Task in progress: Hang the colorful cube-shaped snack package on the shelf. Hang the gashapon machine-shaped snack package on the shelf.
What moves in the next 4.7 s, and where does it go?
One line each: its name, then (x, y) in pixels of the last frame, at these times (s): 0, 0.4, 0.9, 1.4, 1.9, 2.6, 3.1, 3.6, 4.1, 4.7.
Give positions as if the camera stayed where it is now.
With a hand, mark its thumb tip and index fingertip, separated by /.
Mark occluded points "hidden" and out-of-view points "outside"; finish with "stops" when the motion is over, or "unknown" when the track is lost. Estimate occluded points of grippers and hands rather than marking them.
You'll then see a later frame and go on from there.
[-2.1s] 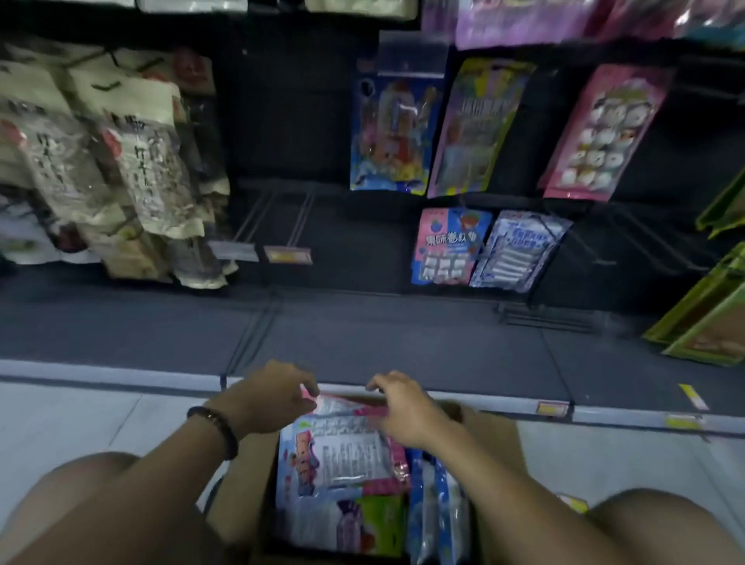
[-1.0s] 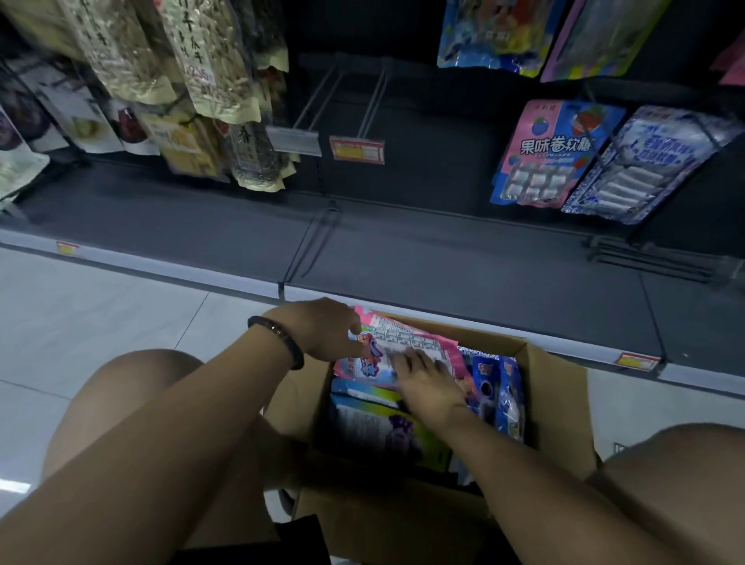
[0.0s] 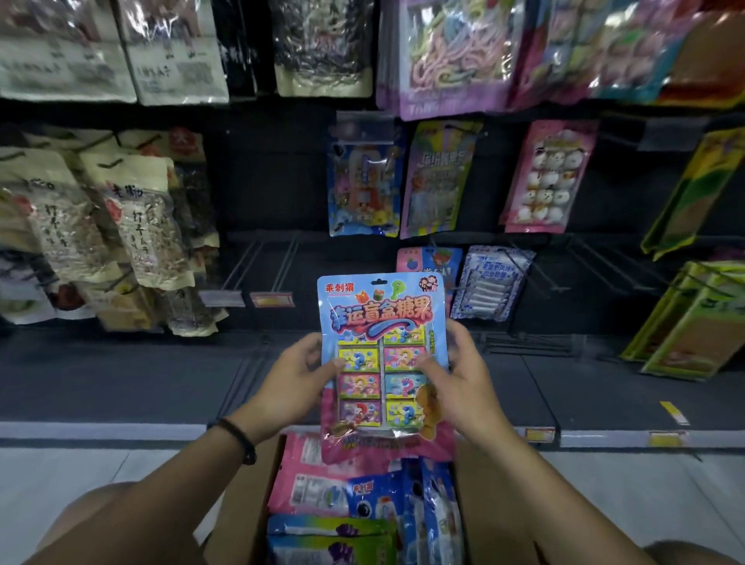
blue-pink cube candy package: (384, 363) (477, 249) (627, 39) outside (574, 15) outside stops
blue gashapon machine candy package: (442, 513) (442, 513) (442, 513) (442, 513) (442, 513) (442, 513) (442, 513) (442, 513) (435, 520) (419, 450)
left hand: (341, 359)/(344, 345) (427, 248)/(391, 143) (596, 16)/outside outside outside (560, 24)/outside (426, 313)/(426, 307) (374, 500)/(374, 488) (364, 536)/(362, 509) (376, 453)/(374, 419)
right hand: (422, 352)/(429, 320) (511, 240)/(548, 159) outside outside outside (601, 24)/outside (485, 289)/(482, 282) (417, 520)/(435, 512) (421, 543)/(453, 497) (459, 445)/(441, 437)

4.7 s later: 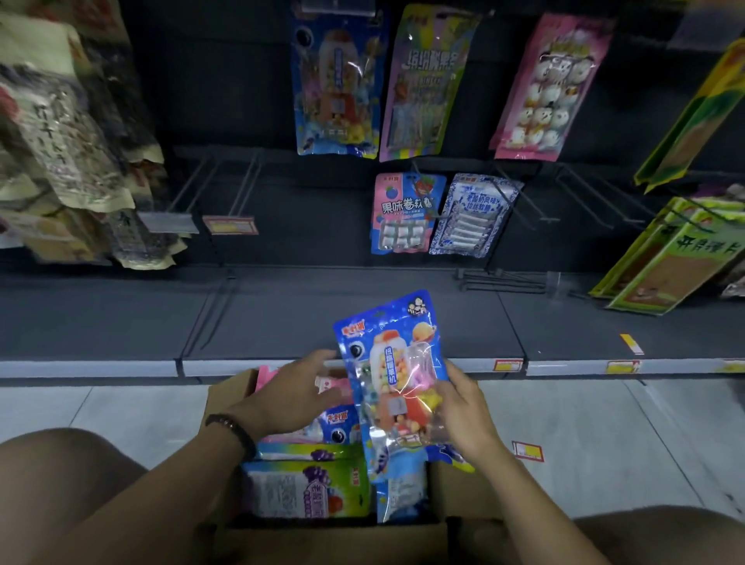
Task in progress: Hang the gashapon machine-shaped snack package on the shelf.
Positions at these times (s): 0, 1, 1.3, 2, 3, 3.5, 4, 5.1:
blue gashapon machine candy package: (396, 384) (340, 171) (331, 134) (345, 122) (342, 108) stops
blue gashapon machine candy package: (402, 489) (402, 489) (402, 489) (402, 489) (402, 489) (402, 489) (389, 429) (390, 382)
left hand: (349, 387)/(348, 354) (304, 174)/(269, 109) (308, 155)/(278, 77) (313, 135)/(295, 75) (328, 219)/(329, 203) (340, 392)/(345, 389) (333, 452)/(335, 433) (337, 377)/(333, 353)
right hand: (435, 378)/(417, 370) (362, 194)/(397, 103) (348, 157)/(373, 63) (360, 130)/(379, 55) (377, 158)/(385, 124) (399, 383)/(397, 378) (364, 439)/(408, 418) (421, 363)/(412, 360)

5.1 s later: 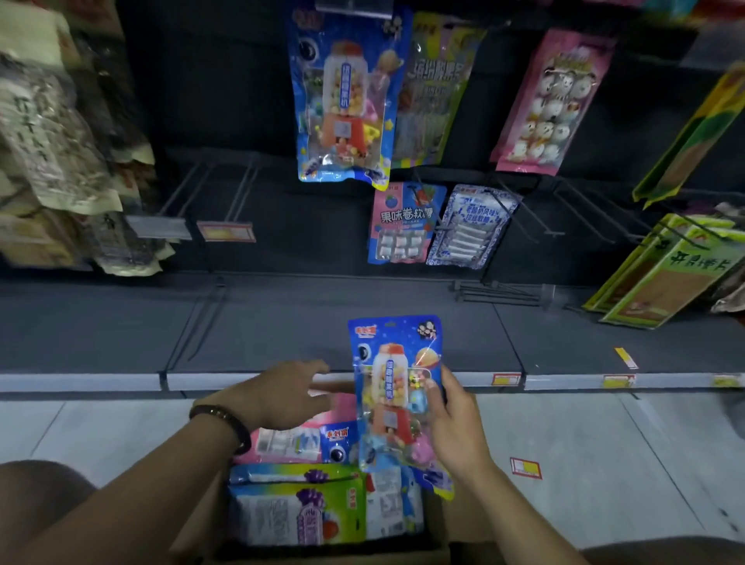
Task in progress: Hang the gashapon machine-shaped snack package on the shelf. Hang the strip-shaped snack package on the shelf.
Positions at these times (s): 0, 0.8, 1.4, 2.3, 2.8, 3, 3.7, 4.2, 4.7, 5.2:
blue gashapon machine candy package: (399, 402) (355, 219) (348, 113) (346, 115) (340, 112) stops
green-blue strip candy package: (297, 513) (297, 513) (297, 513) (297, 513) (297, 513) (297, 513) (297, 513) (312, 504) (330, 403) (324, 344)
left hand: (340, 395)/(334, 369) (319, 216)/(319, 206) (323, 153)/(293, 77) (315, 172)/(273, 90) (303, 268)/(317, 232) (281, 341)/(292, 314) (261, 495)/(266, 461) (258, 483)/(267, 433) (308, 462)/(318, 387) (275, 289)/(287, 291)
right hand: (428, 379)/(417, 376) (373, 243)/(424, 159) (373, 140)/(408, 64) (368, 121)/(398, 65) (374, 160)/(393, 132) (353, 252)/(357, 235) (349, 517)/(338, 473) (332, 461)/(334, 461) (357, 366)/(346, 367) (366, 321)/(392, 266)

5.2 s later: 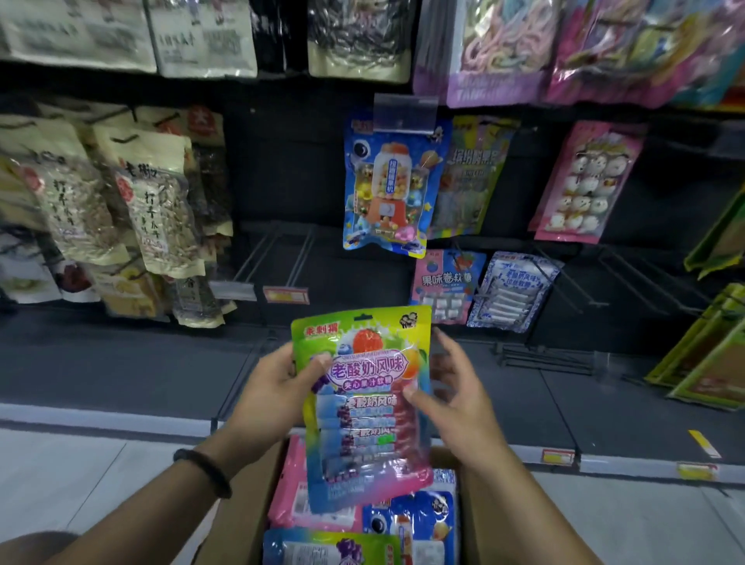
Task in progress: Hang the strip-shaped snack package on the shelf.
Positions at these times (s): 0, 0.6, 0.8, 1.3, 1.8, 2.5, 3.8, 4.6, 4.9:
green-blue strip candy package: (365, 405) (487, 259) (509, 233) (502, 228) (485, 196) (482, 190) stops
green-blue strip candy package: (332, 548) hidden hidden hidden hidden hidden outside (368, 406) (351, 378)
left hand: (326, 352)/(336, 354) (464, 225)/(448, 168) (483, 227)/(490, 152) (490, 214)/(500, 156) (484, 221)/(483, 184) (379, 347)/(384, 345) (295, 527)/(301, 496) (357, 444)/(361, 417) (341, 404)/(344, 411)
right hand: (406, 386)/(431, 334) (506, 274)/(548, 215) (525, 253)/(568, 196) (525, 240)/(566, 189) (505, 201)/(534, 162) (453, 299)/(447, 280) (363, 563)/(363, 555) (399, 372)/(382, 388) (414, 328)/(397, 337)

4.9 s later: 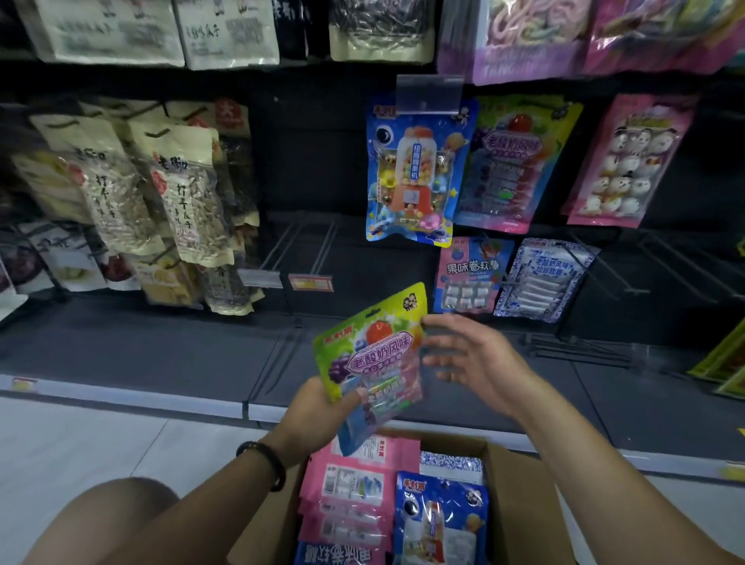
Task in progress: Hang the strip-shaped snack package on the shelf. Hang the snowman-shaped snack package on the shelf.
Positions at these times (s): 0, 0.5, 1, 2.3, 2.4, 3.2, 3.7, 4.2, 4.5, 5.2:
blue gashapon machine candy package: (440, 520) (440, 520) (440, 520) (440, 520) (440, 520) (438, 536) (425, 491) (427, 383) (403, 364) (415, 237)
green-blue strip candy package: (375, 363) (458, 315) (552, 202) (526, 167) stops
left hand: (365, 388)/(367, 396) (432, 311)/(432, 299) (520, 204)/(516, 127) (493, 213)/(492, 162) (478, 242)/(477, 216) (398, 477)/(407, 462) (396, 444)/(402, 433) (420, 462)/(418, 372) (391, 362)/(396, 349) (390, 232)/(361, 182)
right hand: (437, 314)/(421, 323) (488, 305)/(501, 233) (585, 205)/(622, 145) (520, 312)/(522, 279) (514, 339)/(509, 318) (460, 508)/(464, 480) (442, 473)/(447, 484) (451, 363)/(437, 368) (451, 323)/(431, 320) (442, 246)/(450, 180)

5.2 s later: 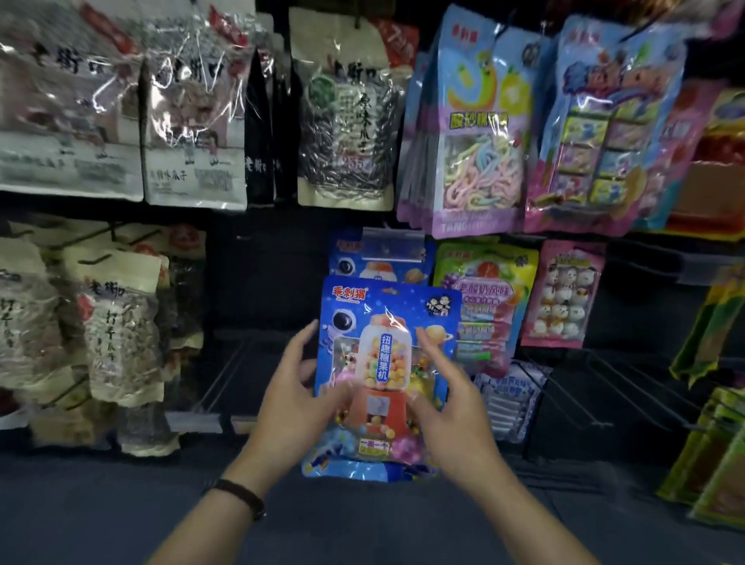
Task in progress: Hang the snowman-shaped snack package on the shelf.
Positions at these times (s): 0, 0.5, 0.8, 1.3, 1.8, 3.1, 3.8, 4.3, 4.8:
blue gashapon machine candy package: (382, 379) (383, 326) (385, 325) (371, 316) (379, 311) stops
left hand: (357, 379)/(325, 323) (365, 359)/(335, 297) (366, 364)/(343, 304) (359, 417)/(343, 358) (352, 393)/(337, 318) (327, 536)/(330, 506) outside outside outside
right hand: (412, 392)/(419, 327) (413, 344)/(419, 291) (411, 336)/(415, 284) (400, 330)/(411, 275) (404, 314)/(433, 270) (376, 476)/(371, 463) outside outside (374, 527)/(385, 520)

